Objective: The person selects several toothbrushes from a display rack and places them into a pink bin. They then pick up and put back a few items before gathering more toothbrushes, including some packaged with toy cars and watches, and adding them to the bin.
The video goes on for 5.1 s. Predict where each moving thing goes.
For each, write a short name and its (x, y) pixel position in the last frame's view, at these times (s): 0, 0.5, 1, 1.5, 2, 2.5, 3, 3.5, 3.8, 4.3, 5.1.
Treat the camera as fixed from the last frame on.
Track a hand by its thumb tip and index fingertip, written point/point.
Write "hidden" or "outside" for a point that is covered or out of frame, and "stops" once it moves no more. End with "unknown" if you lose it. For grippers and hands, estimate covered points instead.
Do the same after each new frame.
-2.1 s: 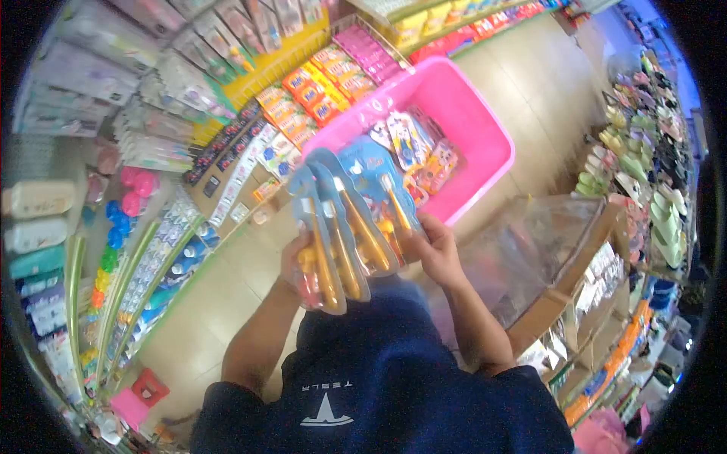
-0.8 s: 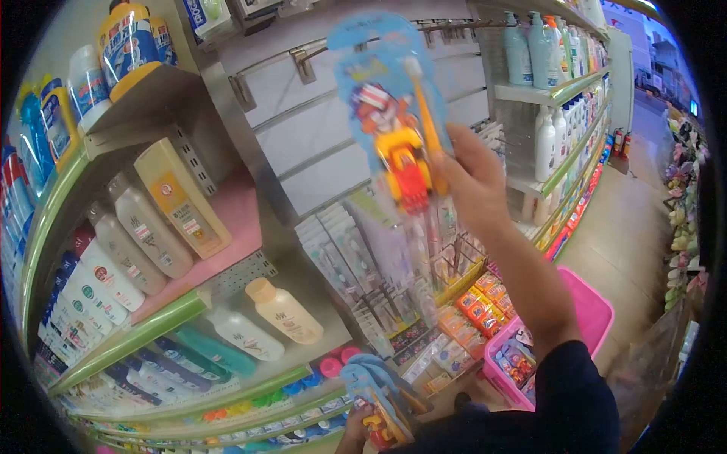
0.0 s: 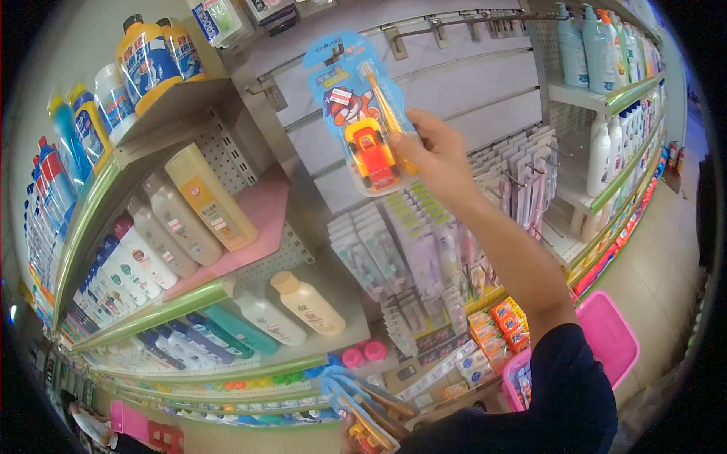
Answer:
blue pack with orange toothbrush and toy car: (360, 113) (346, 106) (344, 132) (344, 132) (344, 132) hidden hidden hidden hidden hidden hidden
blue pack with orange toothbrush and toy car: (384, 400) (388, 387) (400, 351) (412, 270) (340, 117) (342, 117) (338, 104) (338, 104) (338, 104) hidden hidden
blue pack with orange toothbrush and toy car: (370, 409) (383, 399) (393, 368) (394, 376) (377, 386) (372, 389) (383, 390) (382, 361) (394, 189) (365, 105) (364, 114)
blue pack with orange toothbrush and toy car: (358, 420) (371, 413) (384, 387) (380, 392) (364, 399) (361, 402) (373, 403) (370, 379) (380, 379) (372, 388) (374, 391)
left hand: (345, 419)/(366, 416) (364, 411)/(364, 386) (368, 384)/(372, 367) (371, 386)/(369, 369) (354, 398)/(361, 390) (353, 401)/(357, 391) (362, 399)/(366, 390) (370, 380)/(380, 375) (378, 381)/(382, 374) (366, 392)/(370, 386) (368, 393)/(372, 387)
right hand: (395, 137)/(393, 117) (377, 125)/(385, 110) (420, 352)/(416, 345) (472, 278)/(465, 277) (416, 129)/(409, 126) (395, 130)/(393, 131) (398, 195)/(405, 180) (402, 359)/(401, 355) (427, 191)/(422, 198) (384, 89)/(377, 97) (376, 101)/(381, 109)

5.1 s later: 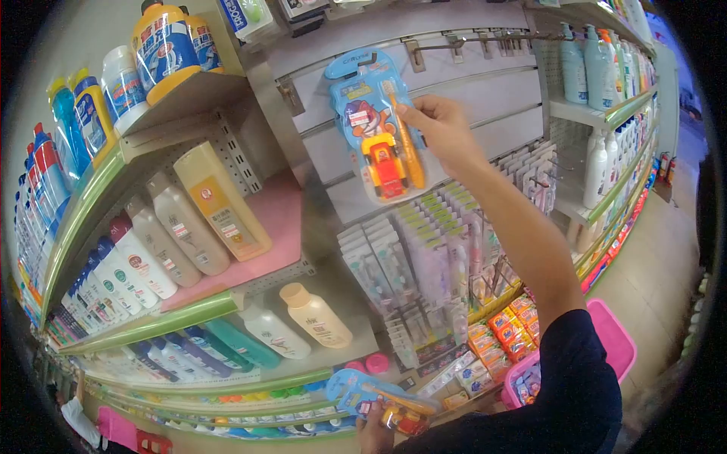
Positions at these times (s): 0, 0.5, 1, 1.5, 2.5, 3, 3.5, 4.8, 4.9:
blue pack with orange toothbrush and toy car: (381, 403) (388, 398) (394, 316) (385, 117) (400, 118) (398, 130) hidden hidden hidden
left hand: (379, 406)/(383, 399) (388, 401)/(394, 397) (391, 370)/(387, 351) (402, 409)/(400, 399) (392, 426)/(388, 411) (423, 439)/(423, 421) (497, 441)/(499, 423) (531, 396)/(534, 389) (532, 395)/(534, 388)
right hand: (401, 112)/(404, 120) (434, 173)/(438, 162) (438, 325)/(438, 292) (424, 124)/(425, 95) (424, 143)/(434, 121) (490, 402)/(494, 395) (523, 418)/(524, 414) (555, 402)/(553, 401) (556, 401)/(555, 401)

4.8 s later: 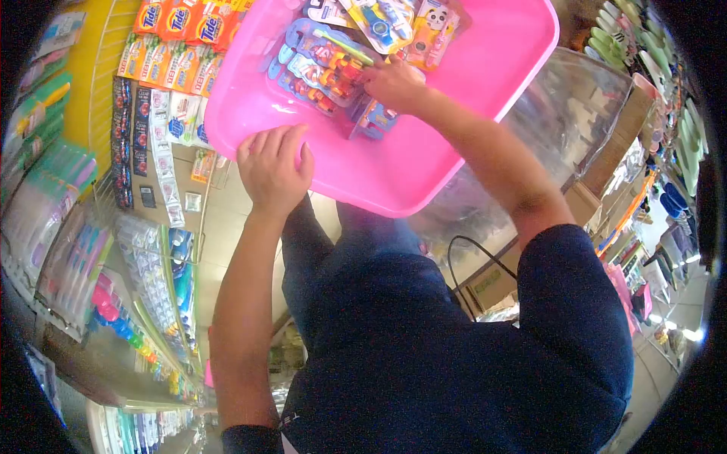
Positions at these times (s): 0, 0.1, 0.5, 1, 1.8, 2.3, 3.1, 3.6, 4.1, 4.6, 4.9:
blue pack with orange toothbrush and toy car: (377, 113) (377, 112) (339, 67) (260, 209) (277, 226) (288, 245) (323, 288) (270, 284) (265, 309) (282, 313) (285, 306)
blue pack with orange toothbrush and toy car: hidden hidden hidden (386, 99) (361, 92) (330, 236) (362, 289) (308, 261) (291, 297) (309, 302) (314, 298)
blue pack with orange toothbrush and toy car: hidden hidden hidden hidden hidden (391, 108) (377, 103) (341, 157) (319, 305) (327, 302) (339, 302)
left hand: (306, 146)/(301, 126) (305, 145)/(300, 127) (307, 155)/(297, 134) (257, 214)/(263, 201) (263, 227)/(269, 209) (263, 240)/(274, 231) (318, 284)/(288, 234) (242, 264)/(273, 228) (248, 283)/(281, 261) (267, 311)/(318, 277) (275, 301)/(324, 273)
right hand: (384, 93)/(379, 89) (387, 90)/(384, 87) (396, 70)/(391, 70) (433, 82)/(422, 74) (397, 99)/(393, 93) (329, 217)/(325, 218) (402, 99)/(402, 84) (401, 183)/(399, 163) (397, 106)/(397, 96) (348, 77)/(357, 85) (351, 88)/(358, 90)

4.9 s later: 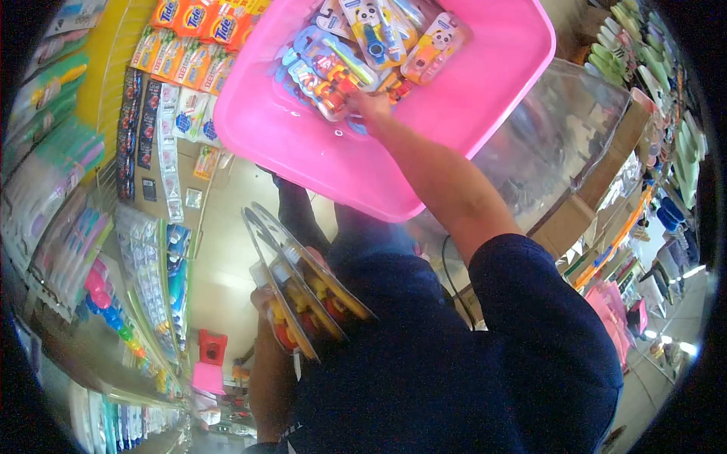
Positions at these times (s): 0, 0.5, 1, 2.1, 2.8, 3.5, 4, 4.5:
blue pack with orange toothbrush and toy car: (278, 295) (275, 286) (281, 276) (288, 285) (212, 353) (189, 335) hidden hidden
blue pack with orange toothbrush and toy car: (307, 289) (299, 286) (307, 277) (315, 275) (223, 349) (191, 332) hidden hidden
blue pack with orange toothbrush and toy car: (332, 284) (325, 268) (339, 257) (336, 265) (233, 369) (200, 336) hidden hidden
blue pack with orange toothbrush and toy car: (392, 89) (392, 89) (392, 89) (376, 102) (469, 412) hidden hidden hidden
left hand: (269, 289)/(318, 267) (261, 281)/(304, 259) (267, 276)/(315, 244) (253, 273)/(291, 245) (187, 349)/(216, 323) (179, 338)/(188, 326) unknown
right hand: (353, 96)/(360, 99) (435, 20)/(445, 13) (440, 21)/(438, 21) (388, 95)/(400, 80) (495, 212)/(485, 141) unknown

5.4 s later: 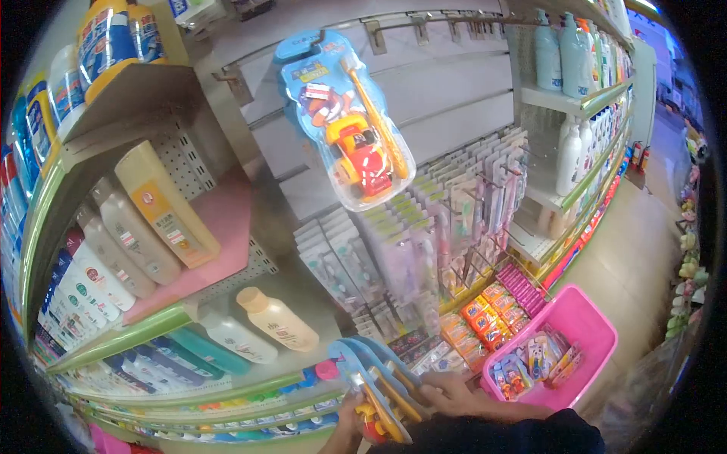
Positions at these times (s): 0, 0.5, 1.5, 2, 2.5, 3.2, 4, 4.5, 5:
blue pack with orange toothbrush and toy car: (366, 400) hidden hidden (395, 385) (416, 378) (389, 391) (379, 395) (445, 316) (454, 71)
blue pack with orange toothbrush and toy car: (389, 386) hidden hidden (410, 358) (504, 228) (430, 87) (402, 77) stops
blue pack with orange toothbrush and toy car: (409, 380) (437, 162) (348, 128) stops
right hand: (419, 392)/(420, 391) (490, 199)/(472, 214) (410, 128)/(414, 156) (430, 390)/(424, 384) (518, 266)/(510, 267) (459, 98)/(448, 101) (459, 222)/(465, 218) (471, 334)/(469, 327) (481, 81)/(468, 89)

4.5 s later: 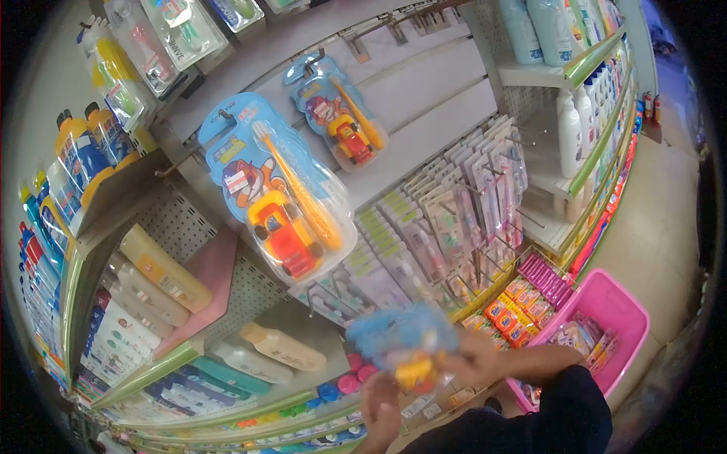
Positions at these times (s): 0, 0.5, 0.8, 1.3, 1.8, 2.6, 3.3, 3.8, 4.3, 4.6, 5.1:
blue pack with orange toothbrush and toy car: (407, 346) (352, 104) (359, 114) (340, 113) (341, 128) hidden hidden hidden hidden hidden hidden
blue pack with green toothbrush and toy car: (540, 373) (540, 373) (540, 373) (540, 373) (540, 373) (540, 373) (540, 373) (538, 374) (557, 369) (513, 390) (506, 397)
left hand: (390, 398)/(388, 383) (404, 420)/(406, 412) (405, 423)/(407, 415) (412, 426)/(413, 417) (415, 448)/(417, 438) outside (536, 395)/(536, 383) (535, 377)/(537, 368) (541, 372)/(536, 359) (522, 383)/(520, 381) (510, 388)/(510, 387)
right hand: (439, 362)/(440, 353) (396, 99)/(391, 109) (396, 107)/(391, 112) (364, 113)/(375, 116) (428, 369)/(427, 364) outside (557, 389)/(560, 383) (543, 379)/(555, 363) (561, 364)/(559, 367) (548, 369)/(550, 375) (536, 388)/(545, 384)

